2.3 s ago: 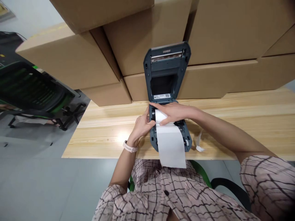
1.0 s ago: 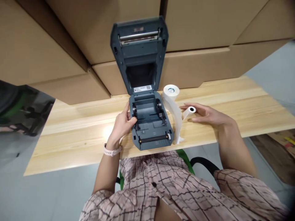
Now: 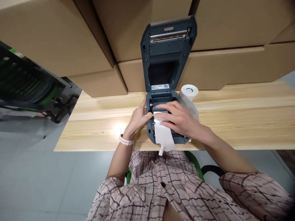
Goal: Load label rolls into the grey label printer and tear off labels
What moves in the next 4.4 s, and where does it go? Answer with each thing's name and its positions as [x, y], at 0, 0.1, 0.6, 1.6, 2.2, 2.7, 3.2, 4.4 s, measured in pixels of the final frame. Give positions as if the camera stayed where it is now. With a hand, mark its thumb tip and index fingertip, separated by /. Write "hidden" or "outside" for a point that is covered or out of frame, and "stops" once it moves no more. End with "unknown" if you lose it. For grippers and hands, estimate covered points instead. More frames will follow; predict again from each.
grey label printer: [164, 92] [164, 92] [164, 92] [164, 92] [164, 93] [163, 92] hidden [168, 112]
left hand: [151, 114]/[148, 96] [150, 114]/[148, 96] [152, 113]/[148, 97] [155, 110]/[148, 95] [157, 110]/[150, 95] [156, 110]/[148, 96] [175, 149]/[176, 131] [162, 130]/[148, 111]
right hand: [160, 122]/[153, 117] [162, 125]/[156, 123] [162, 146]/[157, 131] [172, 139]/[160, 132] [172, 140]/[161, 133] [213, 96]/[220, 59] unknown

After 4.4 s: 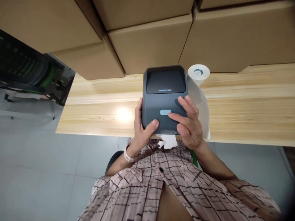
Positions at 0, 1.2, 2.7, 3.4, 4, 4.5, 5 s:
grey label printer: [165, 100] [164, 109] [163, 75] stops
large white label roll: [198, 76] [198, 76] [198, 76] [198, 76] [197, 75] [163, 93] [160, 95]
small white paper roll: hidden hidden [173, 104] [227, 102] stops
left hand: [156, 120]/[143, 98] [155, 136]/[157, 141] [149, 100]/[141, 78] [148, 99]/[141, 77] stops
right hand: [178, 125]/[166, 115] [170, 138]/[168, 111] [169, 107]/[157, 96] [225, 110]/[222, 88] [197, 84]/[187, 77] [164, 104]/[165, 92] [158, 106]/[157, 93]

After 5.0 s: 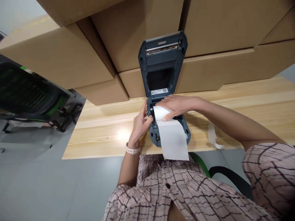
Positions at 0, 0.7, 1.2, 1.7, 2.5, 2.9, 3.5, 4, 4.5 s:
grey label printer: [164, 97] [162, 96] [163, 97] [168, 96] [168, 116] [167, 116] [168, 119] stops
left hand: [152, 116]/[146, 100] [154, 114]/[150, 102] [164, 130]/[149, 111] [165, 138]/[146, 116] [159, 133]/[144, 117] [160, 134]/[148, 117] [175, 155]/[173, 156] [147, 145]/[145, 138] [158, 145]/[148, 127]
right hand: [163, 122]/[159, 110] [164, 145]/[157, 134] [182, 130]/[171, 123] [207, 39]/[179, 46] [189, 139]/[172, 129] unknown

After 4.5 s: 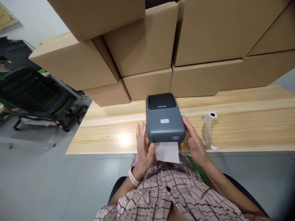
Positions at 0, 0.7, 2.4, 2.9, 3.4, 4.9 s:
grey label printer: [165, 118] [160, 99] stops
small white paper roll: [211, 117] [211, 117] [211, 117] [205, 115] hidden [161, 119]
left hand: [153, 142]/[145, 125] [153, 114]/[147, 104] [149, 118]/[148, 104] [150, 118]/[148, 105] [150, 119]/[149, 105] [154, 116]/[146, 104]
right hand: [188, 138]/[183, 118] [167, 54]/[171, 40] [199, 100]/[194, 89] [208, 123]/[203, 118] unknown

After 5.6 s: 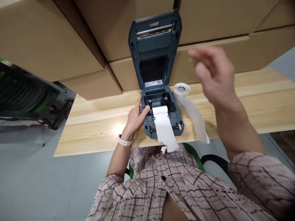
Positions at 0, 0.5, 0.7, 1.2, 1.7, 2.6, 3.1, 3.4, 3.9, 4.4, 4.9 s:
grey label printer: [156, 88] [161, 103] [163, 111] [164, 113] [161, 116] [168, 117] [158, 94] [157, 91] [157, 92] [156, 93] [156, 94]
small white paper roll: [160, 110] [160, 110] [160, 110] [160, 110] [160, 110] [160, 110] [160, 110] [160, 110] [173, 100] [212, 91] [200, 99]
left hand: [149, 106]/[141, 95] [130, 118]/[121, 100] [151, 132]/[157, 116] [152, 134]/[158, 124] [174, 139]/[169, 142] [132, 128]/[137, 127] [148, 110]/[140, 103] [151, 110]/[144, 95] [149, 111]/[147, 93] [148, 114]/[145, 93] [148, 112]/[142, 91]

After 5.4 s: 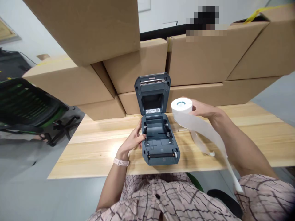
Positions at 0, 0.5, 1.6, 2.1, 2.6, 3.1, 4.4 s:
grey label printer: [156, 120] [157, 117] [156, 115] [155, 116] [155, 116] [158, 118] [159, 133]
large white label roll: [182, 110] [155, 129] [156, 130] [156, 130] [156, 130] [156, 130] hidden
left hand: [148, 135]/[142, 116] [149, 134]/[141, 118] [148, 134]/[142, 118] [157, 152]/[157, 137] [163, 169]/[167, 155] [158, 172]/[161, 166] [158, 173]/[157, 179]
right hand: [182, 118]/[173, 106] [154, 138]/[152, 127] [157, 162]/[151, 148] [157, 163]/[154, 154] [182, 135]/[175, 124] [166, 114]/[160, 101] [175, 152]/[167, 144]

